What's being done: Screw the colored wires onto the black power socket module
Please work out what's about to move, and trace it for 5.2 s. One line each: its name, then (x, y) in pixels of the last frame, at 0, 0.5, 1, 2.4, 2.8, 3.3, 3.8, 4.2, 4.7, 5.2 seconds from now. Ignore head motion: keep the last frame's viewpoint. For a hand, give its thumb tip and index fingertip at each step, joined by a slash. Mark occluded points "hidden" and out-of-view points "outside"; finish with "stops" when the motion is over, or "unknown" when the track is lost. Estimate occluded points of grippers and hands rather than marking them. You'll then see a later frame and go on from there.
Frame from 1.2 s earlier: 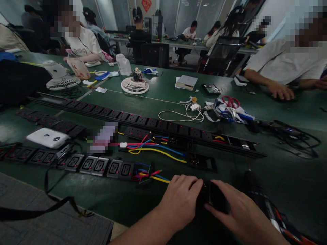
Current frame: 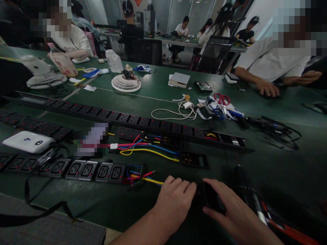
black power socket module: (212, 196) (214, 196) (212, 195) (205, 192) (205, 193) (202, 192) (208, 192) (206, 192) (205, 191) (210, 196)
left hand: (193, 190)/(195, 186) (193, 190)/(196, 183) (193, 189)/(196, 184) (192, 187)/(195, 187) (191, 187)/(194, 189) (190, 185)/(192, 188) (190, 185)/(194, 187) (190, 184)/(193, 188) (191, 186)/(194, 190) (203, 195)/(194, 197)
right hand: (208, 203)/(205, 181) (210, 203)/(203, 180) (202, 194)/(201, 175) (202, 191)/(196, 177) (206, 196)/(200, 186) (216, 197)/(198, 180) (205, 197)/(199, 181) (206, 191)/(199, 180) (201, 195)/(204, 186) (203, 201)/(207, 182)

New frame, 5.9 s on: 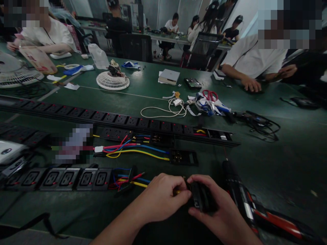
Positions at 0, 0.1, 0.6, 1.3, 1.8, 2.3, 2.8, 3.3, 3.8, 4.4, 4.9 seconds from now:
black power socket module: (200, 196) (199, 197) (199, 203) (199, 201) (201, 203) (198, 198) (199, 196) (199, 195) (196, 192) (199, 196) (198, 200)
yellow wire: (143, 185) (143, 185) (143, 185) (141, 186) (141, 186) (143, 188) (143, 185) (146, 182) (148, 181) (145, 185) (143, 188)
blue wire: (145, 181) (145, 181) (147, 180) (161, 179) stops
left hand: (188, 193)/(182, 199) (188, 193)/(184, 199) (184, 194)/(184, 199) (183, 194)/(182, 196) (183, 195)/(184, 198) (183, 194)/(184, 195) (179, 190)/(183, 193) (181, 187)/(182, 193) (183, 188)/(185, 189) (180, 189)/(185, 192) (183, 196)/(186, 200)
right hand: (191, 204)/(193, 180) (190, 205)/(191, 181) (196, 206)/(192, 189) (190, 207)/(191, 185) (193, 204)/(190, 184) (195, 207)/(190, 181) (199, 205)/(191, 181) (196, 213)/(193, 178) (194, 197)/(186, 179) (199, 200)/(191, 179) (213, 205)/(191, 189)

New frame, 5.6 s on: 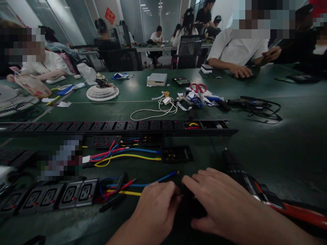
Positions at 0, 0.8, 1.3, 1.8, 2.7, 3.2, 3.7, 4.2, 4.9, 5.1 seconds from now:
black power socket module: (193, 203) (196, 203) (194, 211) (189, 212) (184, 198) (191, 207) (196, 204) (187, 211) (201, 204) (205, 202)
left hand: (174, 197)/(179, 202) (174, 198)/(176, 208) (177, 202)/(178, 209) (174, 200)/(176, 209) (183, 198)/(181, 197) (173, 197)/(181, 201) (171, 196)/(176, 204) (170, 199)/(174, 209) (174, 196)/(174, 205) (175, 195)/(175, 205)
right hand: (199, 219)/(186, 190) (201, 223)/(187, 201) (200, 227)/(189, 198) (195, 241)/(191, 198) (200, 210)/(190, 192) (210, 220)/(190, 191) (203, 215)/(192, 197) (199, 226)/(183, 198) (213, 218)/(196, 197) (213, 213)/(199, 192)

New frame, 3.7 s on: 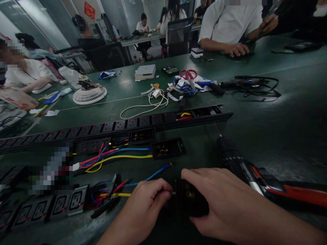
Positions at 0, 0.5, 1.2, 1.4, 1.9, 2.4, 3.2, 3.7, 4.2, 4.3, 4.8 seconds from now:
black power socket module: (191, 199) (183, 206) (195, 198) (200, 195) (204, 189) (197, 183) (192, 180) (194, 179) (193, 180) (192, 180) (187, 179)
yellow wire: (124, 195) (123, 197) (124, 196) (125, 196) (133, 193) (140, 192) (142, 190) (132, 191) stops
blue wire: (149, 178) (149, 178) (149, 178) (149, 178) (149, 178) (149, 178) (149, 178) (154, 174) (134, 183) (133, 184) (156, 173)
small brass screw: hidden hidden (171, 164) (171, 164) (171, 164) (171, 164) (171, 164) (171, 164) (161, 163) (159, 163) (149, 163)
left hand: (165, 192)/(171, 201) (165, 196)/(169, 205) (167, 192)/(168, 202) (168, 192)/(169, 202) (177, 191)/(184, 187) (176, 190)/(183, 184) (179, 191)/(182, 181) (144, 169)/(147, 169) (171, 167)/(171, 167) (170, 165)/(171, 168) (149, 165)/(152, 162)
right hand: (198, 209)/(186, 192) (196, 219)/(178, 193) (209, 211)/(189, 192) (209, 205)/(192, 186) (210, 196)/(194, 179) (210, 188)/(191, 169) (208, 185)/(190, 169) (208, 185)/(188, 167) (209, 182)/(188, 168) (209, 180)/(188, 169) (195, 176)/(182, 163)

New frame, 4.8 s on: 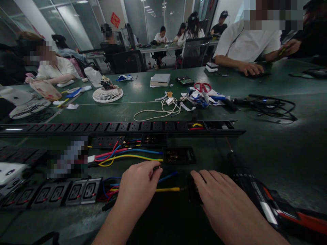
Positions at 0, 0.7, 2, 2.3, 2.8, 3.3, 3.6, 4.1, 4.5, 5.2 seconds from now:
yellow wire: (161, 190) (134, 190) (132, 191) (132, 191) (131, 191) (171, 191) (173, 192) (174, 193) (173, 191) (131, 191)
blue wire: (165, 178) (173, 177) (177, 181) stops
left hand: (158, 168)/(161, 166) (173, 188)/(175, 187) (173, 192)/(177, 194) (172, 194)/(178, 196) (173, 193)/(178, 194) (170, 182)/(178, 180) (170, 182)/(180, 182) (171, 184)/(180, 185) (170, 183)/(177, 185) (170, 194)/(178, 194)
right hand: (203, 188)/(191, 173) (207, 192)/(191, 171) (203, 198)/(186, 174) (201, 199)/(184, 175) (200, 197)/(183, 175) (200, 199)/(182, 175) (203, 199)/(184, 174) (202, 206)/(187, 176) (202, 199)/(185, 178) (199, 198)/(186, 177)

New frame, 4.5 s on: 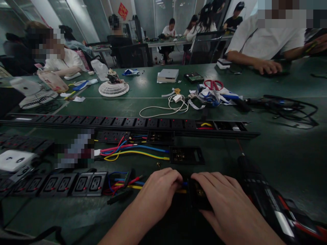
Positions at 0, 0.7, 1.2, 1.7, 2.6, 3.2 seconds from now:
black power socket module: (199, 194) (200, 193) (197, 192) (197, 192) (194, 194) (193, 192)
yellow wire: (179, 191) (135, 187) (139, 187) (140, 186) (177, 192) (163, 189)
blue wire: (184, 183) (183, 183) (184, 181) (183, 181) (140, 183) (167, 185)
left hand: (175, 182)/(183, 186) (176, 194)/(185, 194) (176, 189)/(184, 189) (175, 186)/(183, 186) (173, 183)/(179, 184) (154, 168)/(158, 161)
right hand: (208, 202)/(192, 179) (205, 200)/(193, 179) (206, 198)/(191, 178) (205, 199)/(193, 176) (200, 202)/(186, 180) (200, 206)/(190, 173)

